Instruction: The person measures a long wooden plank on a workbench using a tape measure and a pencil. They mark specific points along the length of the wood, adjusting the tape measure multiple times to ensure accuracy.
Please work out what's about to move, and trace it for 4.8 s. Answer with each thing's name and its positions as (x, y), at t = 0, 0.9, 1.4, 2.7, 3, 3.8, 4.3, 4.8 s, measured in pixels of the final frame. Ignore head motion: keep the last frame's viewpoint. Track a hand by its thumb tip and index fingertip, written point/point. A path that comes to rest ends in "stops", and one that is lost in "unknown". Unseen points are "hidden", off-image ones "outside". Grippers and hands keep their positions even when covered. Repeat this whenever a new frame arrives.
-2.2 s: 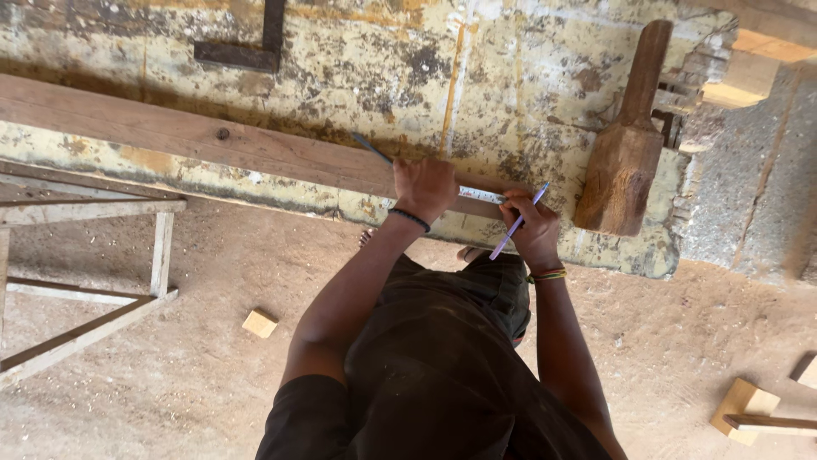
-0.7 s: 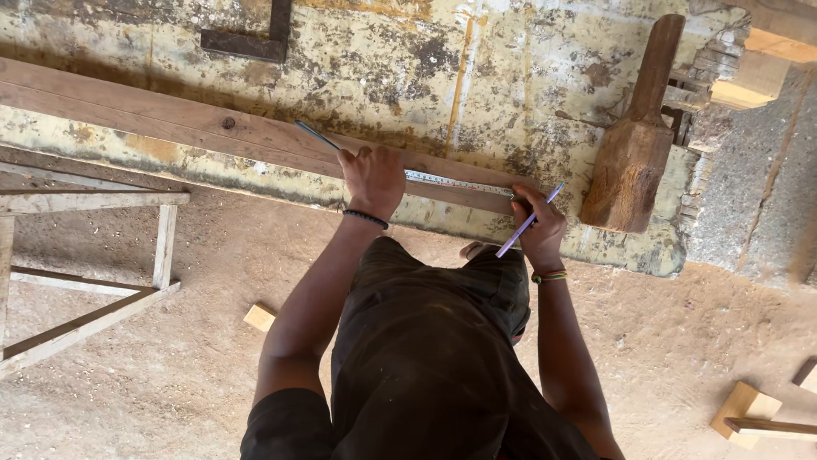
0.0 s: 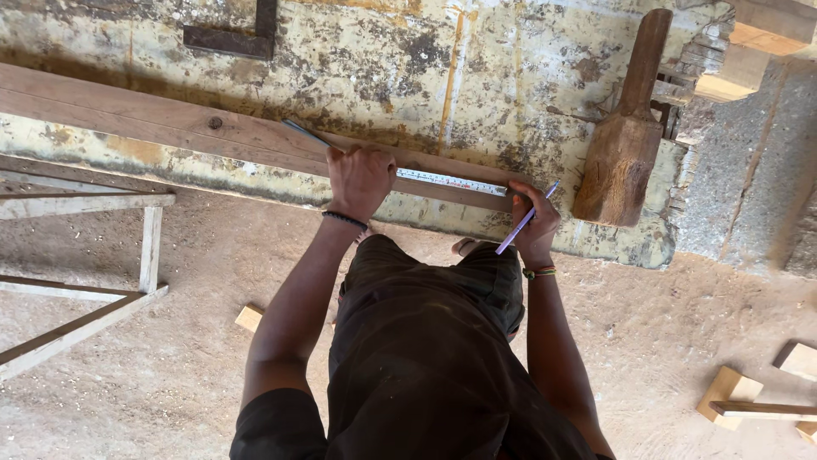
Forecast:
purple pencil: (527, 218) (540, 226) (528, 231) (497, 220) (485, 231) (492, 219) stops
right hand: (519, 196)/(517, 183) (542, 201)/(538, 176) (516, 205)/(490, 201) (468, 202)/(472, 197) (462, 215)/(464, 210) (470, 199)/(468, 194) (463, 198)/(467, 193) (463, 196)/(466, 191)

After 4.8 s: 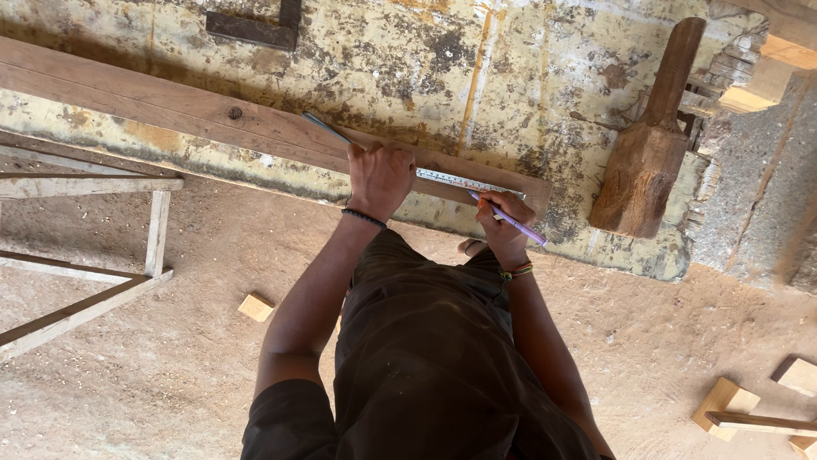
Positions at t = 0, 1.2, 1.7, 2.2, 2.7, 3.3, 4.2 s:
purple pencil: (509, 220) (510, 218) (510, 218) (511, 217) (510, 216) (510, 217) (619, 267)
right hand: (480, 199)/(483, 194) (481, 198)/(484, 195) (480, 199)/(482, 196) (481, 199)/(484, 196) (481, 199)/(484, 195) (480, 199)/(484, 195) (608, 238)/(598, 240)

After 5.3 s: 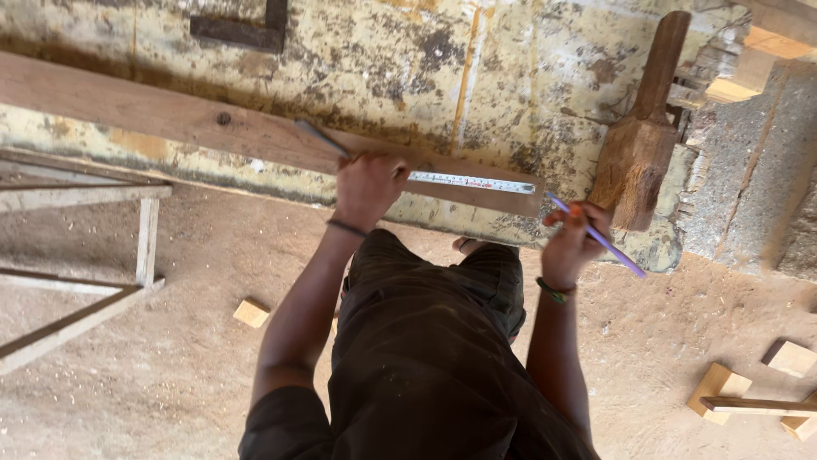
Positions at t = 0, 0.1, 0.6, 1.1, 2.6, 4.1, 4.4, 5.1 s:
tape measure with white blade: (438, 179) (428, 172) (405, 174) (457, 202) (450, 189) (412, 181) stops
purple pencil: (596, 235) (619, 236) (587, 245) (543, 211) (495, 190) (502, 187) (500, 187) (515, 193)
left hand: (401, 167)/(394, 173) (387, 164)/(382, 167) (362, 173)/(358, 172) (424, 192)/(418, 193) (435, 183)/(427, 182) (373, 166)/(366, 182) stops
right hand: (579, 205)/(574, 205) (606, 213)/(599, 210) (593, 231)/(587, 205) (512, 216)/(530, 196) (469, 197)/(492, 189) (471, 198)/(499, 190) (472, 199)/(498, 192) (494, 182)/(503, 183)

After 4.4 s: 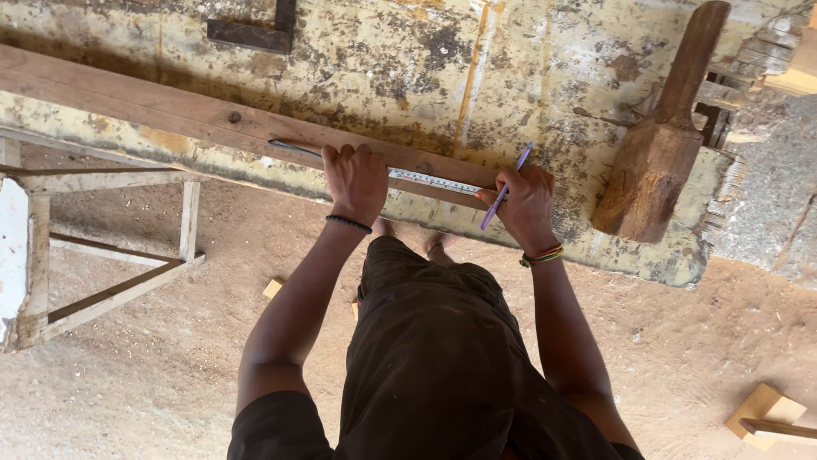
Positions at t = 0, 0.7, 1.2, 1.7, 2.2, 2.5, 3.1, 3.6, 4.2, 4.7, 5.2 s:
purple pencil: (506, 187) (522, 193) (543, 223) (518, 228) (511, 226) stops
right hand: (476, 197)/(503, 191) (500, 181)/(510, 182) (508, 205)/(499, 210) (491, 205)/(488, 198) (479, 203)/(479, 200) stops

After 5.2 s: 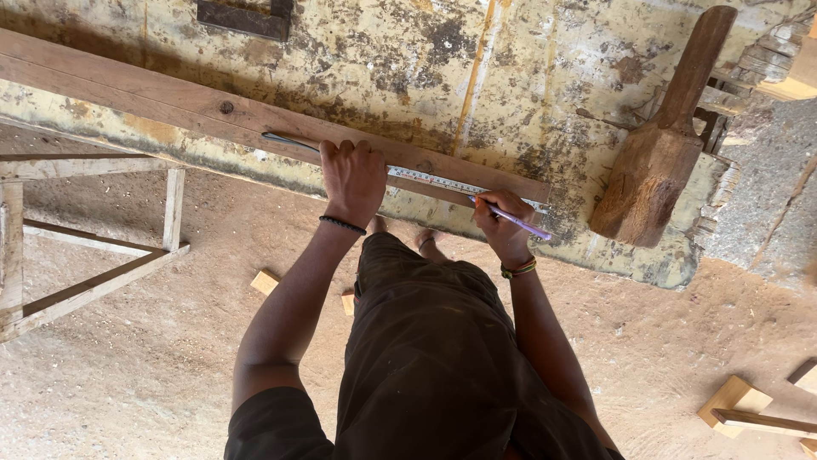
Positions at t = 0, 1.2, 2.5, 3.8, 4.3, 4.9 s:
tape measure with white blade: (416, 175) (431, 179) (448, 182) (470, 188) (477, 188) (480, 187)
purple pencil: (511, 217) (559, 214) (558, 218) (555, 216) (560, 222) (554, 218)
left hand: (378, 161)/(371, 171) (385, 164)/(374, 165) (414, 172)/(410, 167) (446, 184)/(439, 179) (457, 179)/(448, 183) (458, 177)/(450, 181)
right hand: (478, 198)/(479, 198) (534, 197)/(559, 189) (541, 198)/(557, 203) (532, 201)/(546, 198) (542, 199)/(548, 193) (532, 203)/(541, 193)

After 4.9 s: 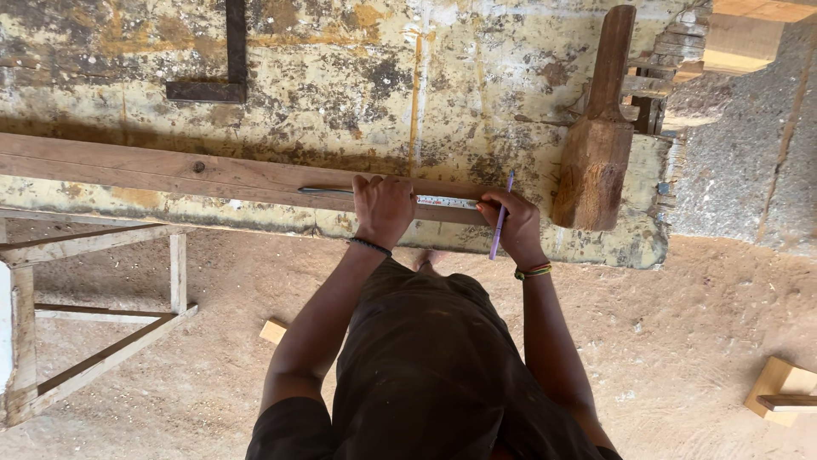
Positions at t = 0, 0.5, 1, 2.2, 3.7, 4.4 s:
purple pencil: (502, 216) (520, 223) (536, 239) (510, 247) (502, 235) (501, 231)
right hand: (479, 206)/(486, 195) (510, 196)/(504, 183) (506, 206)/(498, 200) (482, 220)/(483, 218) (474, 213)/(475, 213) (472, 212)/(474, 211)

